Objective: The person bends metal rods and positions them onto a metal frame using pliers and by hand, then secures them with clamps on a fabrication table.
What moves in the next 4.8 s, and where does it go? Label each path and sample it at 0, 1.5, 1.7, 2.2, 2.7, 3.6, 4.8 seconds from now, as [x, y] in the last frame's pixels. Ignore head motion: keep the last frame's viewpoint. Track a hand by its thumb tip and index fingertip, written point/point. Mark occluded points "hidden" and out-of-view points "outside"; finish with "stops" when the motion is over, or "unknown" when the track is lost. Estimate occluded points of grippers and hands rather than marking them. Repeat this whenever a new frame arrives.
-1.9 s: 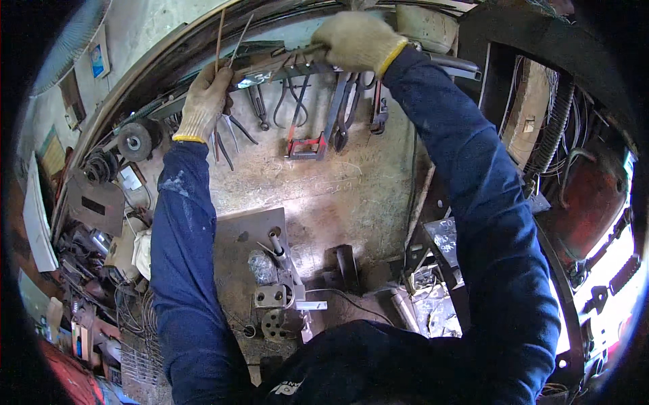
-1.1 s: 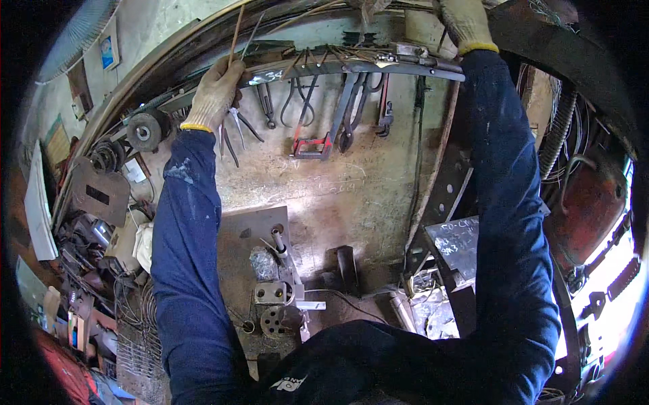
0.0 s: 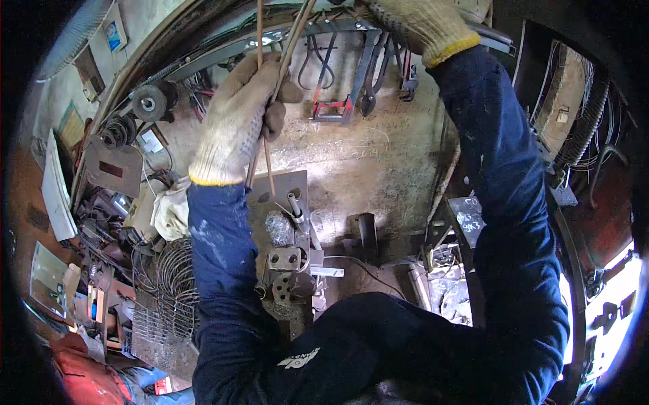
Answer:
bundle of thin metal rods: [269, 86] [339, 234] [328, 235] [339, 306] [308, 397] outside hidden
left hand: [275, 59]/[286, 64] [340, 220]/[347, 218] [336, 247]/[334, 242] [346, 322]/[346, 315] outside outside unknown
right hand: outside [343, 205]/[338, 201] [336, 233]/[332, 223] [334, 295]/[320, 287] [299, 353]/[265, 352] outside outside

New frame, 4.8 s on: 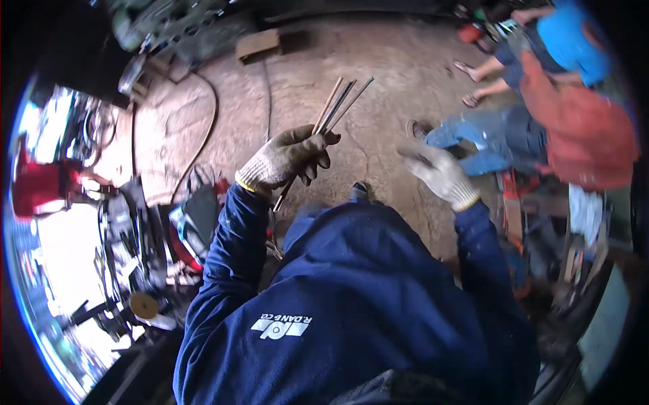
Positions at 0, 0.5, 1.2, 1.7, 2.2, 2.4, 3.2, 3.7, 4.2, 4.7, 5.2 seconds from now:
bundle of thin metal rods: [317, 134] [250, 106] [166, 124] [156, 122] [131, 151] [120, 153] [85, 180] [89, 247] [129, 240] [131, 242] [122, 233]
single thin metal rod: hidden hidden hidden hidden [128, 140] [118, 136] [111, 167] [114, 178] [115, 181] [113, 200] [114, 203]
left hand: [323, 139]/[333, 142] [252, 111]/[267, 112] [165, 124]/[177, 124] [156, 119]/[168, 117] [132, 147]/[140, 144] [124, 153]/[125, 154] [82, 167]/[91, 173] [86, 234]/[96, 240] [129, 234]/[135, 236] [134, 235]/[141, 237] [120, 239]/[130, 244]
right hand: [408, 163]/[403, 152] [262, 71]/[257, 77] [159, 109]/[161, 115] [140, 110]/[149, 117] [110, 136]/[118, 142] [91, 123]/[96, 129] [89, 166]/[95, 170] [92, 183]/[99, 185] [92, 183]/[98, 184] [92, 207]/[100, 207] [91, 211]/[99, 211]

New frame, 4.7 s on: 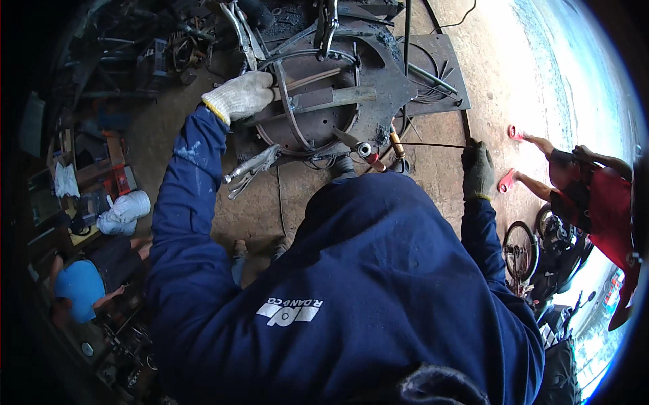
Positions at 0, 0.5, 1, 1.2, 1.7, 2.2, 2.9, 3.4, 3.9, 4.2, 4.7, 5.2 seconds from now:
bundle of thin metal rods: [299, 83] [283, 99] hidden hidden hidden hidden hidden hidden hidden hidden [319, 88] [319, 88]
single thin metal rod: [433, 145] [431, 139] [455, 103] [434, 113] [450, 119] [451, 123] [446, 131] [454, 124] [437, 110] [432, 93] [411, 89] [390, 79]
left hand: [271, 99]/[264, 97] [256, 95]/[263, 86] [216, 153]/[230, 116] [361, 243]/[375, 180] [429, 145]/[436, 126] [417, 141]/[409, 117] [419, 137]/[416, 123] [402, 129]/[397, 118] [431, 132]/[425, 109] [345, 65]/[325, 36] [319, 52]/[312, 32] [290, 46]/[284, 34]
right hand: [483, 143]/[469, 139] [485, 138]/[471, 133] [534, 122]/[515, 106] [527, 112]/[502, 95] [503, 104]/[481, 92] [497, 119]/[482, 120] [483, 136]/[473, 129] [495, 134]/[485, 115] [482, 131]/[472, 131] [476, 114]/[466, 113] [459, 106]/[453, 102] [442, 89]/[436, 82]

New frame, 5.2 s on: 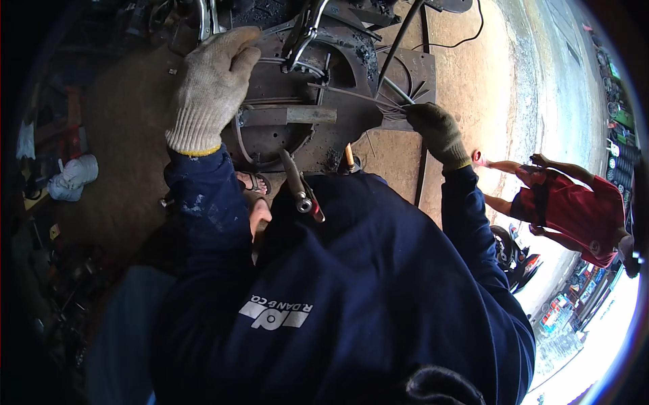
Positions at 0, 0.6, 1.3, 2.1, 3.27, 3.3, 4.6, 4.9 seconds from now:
single thin metal rod: [357, 95] [347, 53] [342, 57] [342, 55] [334, 52] [336, 51] [337, 55] [339, 56]
left hand: [254, 49]/[253, 32] [247, 57]/[243, 40] [250, 61]/[246, 41] [249, 61]/[246, 43] [254, 63]/[252, 45] [256, 63]/[254, 45] [237, 62]/[248, 43] [235, 63]/[246, 45]
right hand: [409, 119]/[405, 110] [403, 92]/[398, 90] [394, 89]/[387, 79] [395, 77]/[388, 74] [392, 69]/[386, 71] [393, 68]/[387, 69] [395, 75]/[387, 71] [395, 75]/[386, 71]

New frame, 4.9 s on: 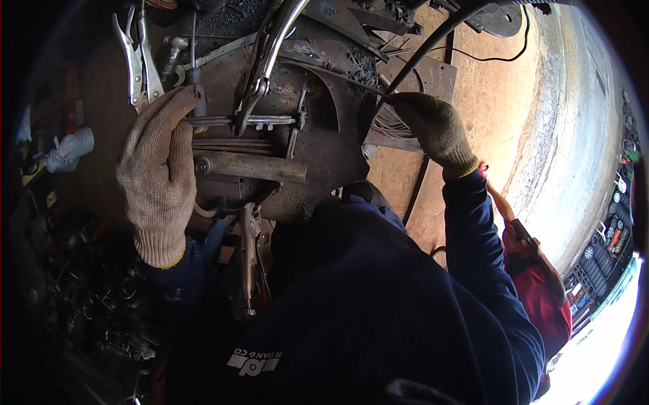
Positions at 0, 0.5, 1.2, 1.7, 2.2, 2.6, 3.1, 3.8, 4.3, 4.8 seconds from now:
single thin metal rod: [333, 74] [330, 76] [376, 90] [364, 83] [376, 87] [379, 88] [373, 95] [375, 91] [373, 85] [365, 78]
short silver metal pipe: [385, 82] [385, 82] [385, 82] [385, 82] [385, 82] [385, 82] [391, 95] [452, 144] [440, 133] [425, 122]
left hand: [179, 121]/[190, 93] [181, 121]/[190, 95] [320, 102]/[357, 72] [320, 91]/[356, 68] [328, 91]/[362, 71] [320, 90]/[360, 70] [316, 98]/[358, 77] [320, 95]/[357, 74] [314, 92]/[355, 67] [316, 84]/[354, 64]
right hand: [400, 109]/[390, 100] [401, 109]/[389, 102] [470, 92]/[399, 69] [377, 51]/[381, 19] [341, 35]/[334, 15] [490, 91]/[472, 73] [411, 106]/[415, 101] [452, 163]/[456, 146] [450, 156]/[453, 137] [439, 147]/[438, 139]

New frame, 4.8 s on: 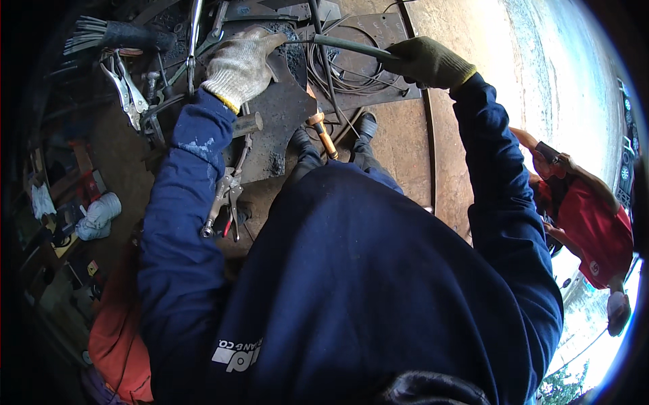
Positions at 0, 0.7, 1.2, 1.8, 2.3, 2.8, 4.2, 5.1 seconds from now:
single thin metal rod: [294, 42] [290, 60] [301, 59] [288, 58] [287, 70] stops
short silver metal pipe: [355, 47] [340, 91] [350, 85] [327, 88] [311, 108] [315, 102] [308, 102] [310, 99]
left hand: [258, 62]/[281, 36] [266, 59]/[277, 50] [276, 61]/[285, 50] [267, 59]/[280, 50] [274, 57]/[286, 56] [277, 63]/[284, 59] stops
right hand: [385, 64]/[387, 62] [357, 125]/[361, 118] [365, 116]/[369, 113] [342, 122]/[344, 117] [309, 148]/[311, 147] [328, 138]/[314, 142] [306, 142]/[305, 150] [312, 137]/[307, 141]

